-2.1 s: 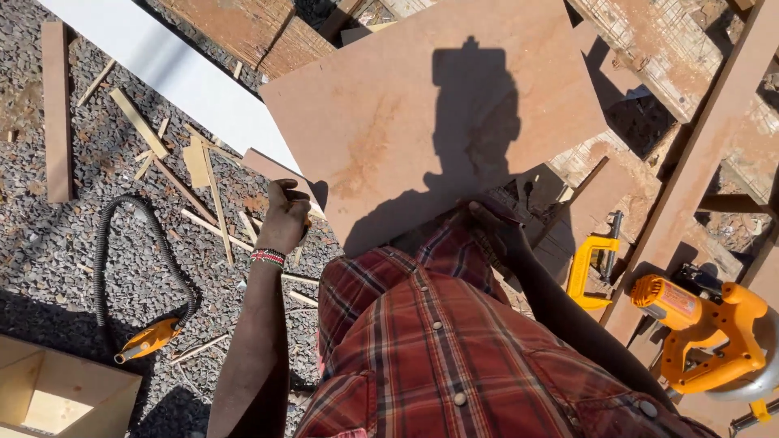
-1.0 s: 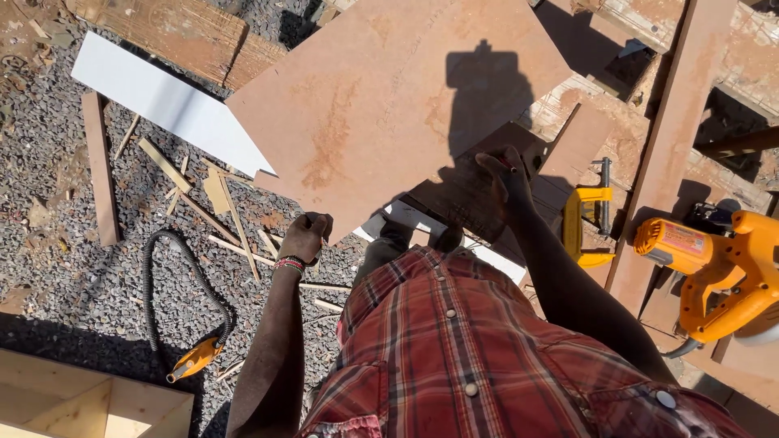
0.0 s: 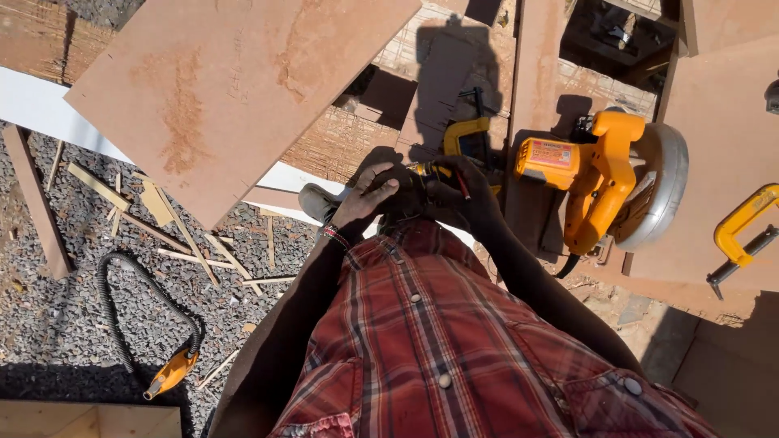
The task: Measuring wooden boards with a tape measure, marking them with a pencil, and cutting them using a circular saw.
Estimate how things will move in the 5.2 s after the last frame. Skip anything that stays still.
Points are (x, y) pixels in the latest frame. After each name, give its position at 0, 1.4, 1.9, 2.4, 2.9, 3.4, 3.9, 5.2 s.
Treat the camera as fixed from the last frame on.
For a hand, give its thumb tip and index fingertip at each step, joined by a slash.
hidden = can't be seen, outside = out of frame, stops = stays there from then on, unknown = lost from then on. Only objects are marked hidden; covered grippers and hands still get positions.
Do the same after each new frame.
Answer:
smaller square brown board: (730, 109) hidden hidden outside (298, 1) (195, 71) (78, 212) (207, 109)
red pencil: (463, 184) hidden hidden hidden (410, 53) (265, 64) (149, 210) (355, 144)
yellow and black tape measure: (420, 174) hidden hidden (769, 106) stops
left hand: (389, 186)/(394, 168) (422, 195)/(385, 143) (427, 197)/(390, 145) (428, 185)/(382, 131) (321, 129)/(279, 79) (270, 155)/(208, 136) (235, 258)/(156, 272) (186, 149)/(199, 160)

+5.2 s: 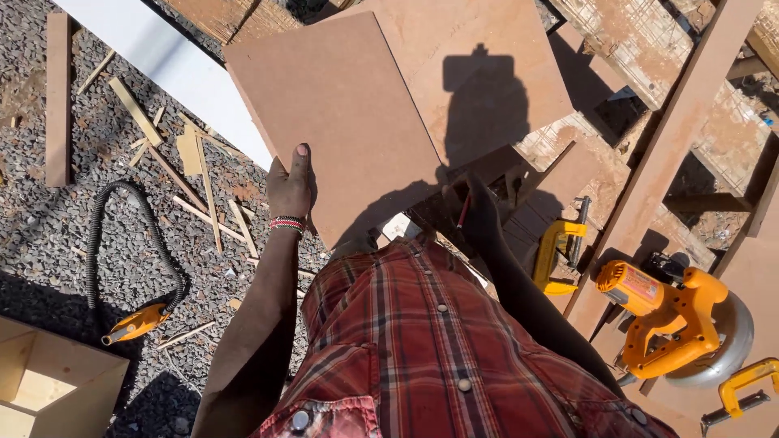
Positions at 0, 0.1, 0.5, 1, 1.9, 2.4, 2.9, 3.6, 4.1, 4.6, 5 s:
smaller square brown board: (335, 122) (378, 108) (440, 88) (393, 112) (382, 97) (376, 101) (375, 106) (380, 118) (384, 125) (383, 124) (382, 130)
red pencil: (464, 209) (473, 210) (502, 168) (459, 190) (453, 145) (455, 146) (455, 150) (455, 149) stops
left hand: (300, 150)/(296, 158) (336, 133)/(333, 142) (398, 100)/(392, 120) (322, 135)/(307, 114) (384, 207)/(339, 158) (384, 208)/(339, 158) (385, 210)/(340, 159) (371, 215)/(339, 162) (373, 212)/(340, 161) (369, 212)/(340, 160) (376, 210)/(341, 161)
right hand: (445, 188)/(451, 185) (456, 185)/(465, 178) (486, 149)/(508, 142) (450, 175)/(465, 154) (432, 144)/(463, 124) (433, 145)/(464, 127) (433, 149)/(463, 131) (435, 150)/(464, 132) (431, 146)/(462, 127) (430, 146)/(462, 125) (439, 149)/(464, 127)

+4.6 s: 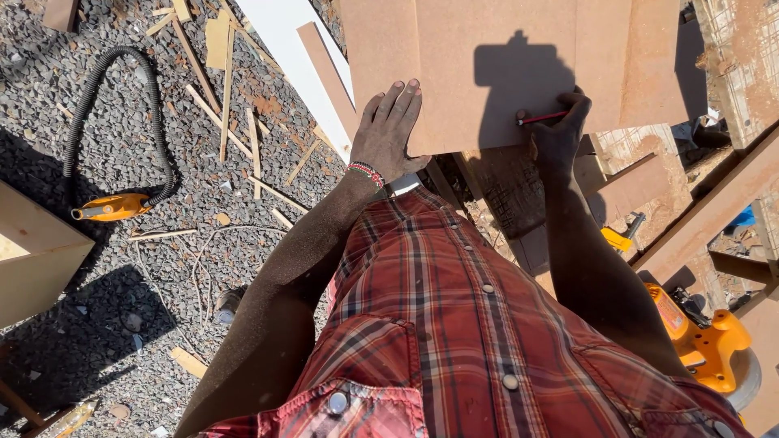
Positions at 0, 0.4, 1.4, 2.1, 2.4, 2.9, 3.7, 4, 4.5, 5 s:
red pencil: (544, 117) (546, 117) (547, 119) (545, 120) (543, 121) (546, 119) (631, 177) (514, 197) (497, 206) (544, 198)
yellow C-clamp: (618, 237) (618, 237) (618, 237) (618, 237) (618, 237) (618, 237) (618, 237) (618, 237) (609, 265) (618, 266)
left hand: (429, 160)/(420, 93) (435, 160)/(421, 94) (436, 164)/(421, 94) (429, 164)/(421, 96) (428, 165)/(420, 96) (440, 163)/(420, 93) (454, 170)/(403, 92) (522, 211)/(510, 185) (509, 206)/(508, 206) (542, 212)/(527, 203)
right hand: (517, 111)/(560, 98) (523, 117)/(560, 101) (523, 117)/(560, 101) (515, 113)/(561, 100) (516, 114)/(559, 105) (523, 120)/(560, 104) (599, 166)/(580, 156) (500, 238)/(499, 229) (582, 278)/(595, 268) (605, 261)/(607, 259)

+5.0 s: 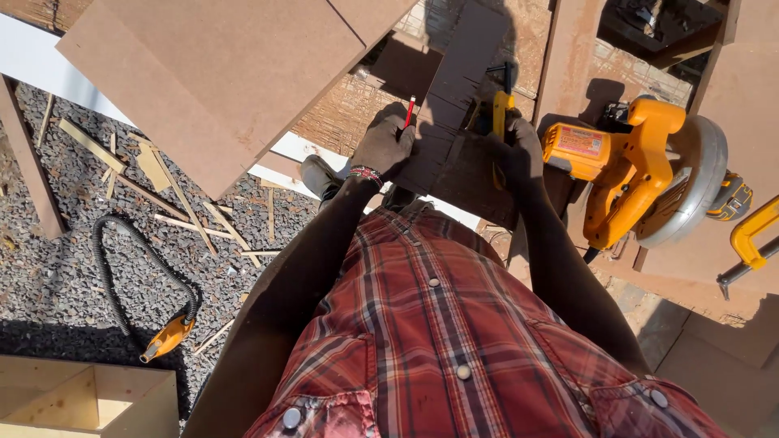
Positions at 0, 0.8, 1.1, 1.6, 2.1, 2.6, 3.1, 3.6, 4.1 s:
red pencil: (409, 116) hidden hidden hidden (454, 167) stops
yellow C-clamp: (502, 131) (514, 163) (398, 146) (269, 153) (275, 148) (280, 143) hidden hidden hidden
left hand: (415, 130)/(406, 130) (411, 160)/(396, 176) (221, 187)/(248, 204) (216, 133)/(243, 102) (255, 149)/(241, 70) (221, 102)/(218, 57) (221, 140)/(240, 110) (252, 117)/(266, 80) (223, 131)/(252, 72)
right hand: (493, 135)/(499, 130) (511, 186)/(499, 186) (389, 156)/(403, 166) (258, 169)/(281, 180) (277, 158)/(278, 169) (266, 155)/(272, 163) (271, 145)/(273, 156) (285, 134)/(294, 149) (291, 151)/(297, 161)

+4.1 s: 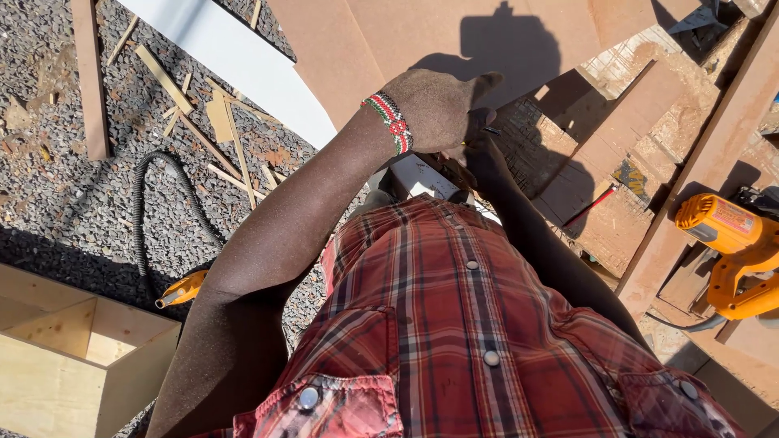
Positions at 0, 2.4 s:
large brown board: (331, 55) (352, 123)
smaller square brown board: (450, 30) (431, 90)
orange circular saw: (736, 255) (746, 272)
left hand: (452, 123)/(497, 76) (355, 157)/(361, 162)
right hand: (450, 151)/(455, 162) (767, 307)/(762, 283)

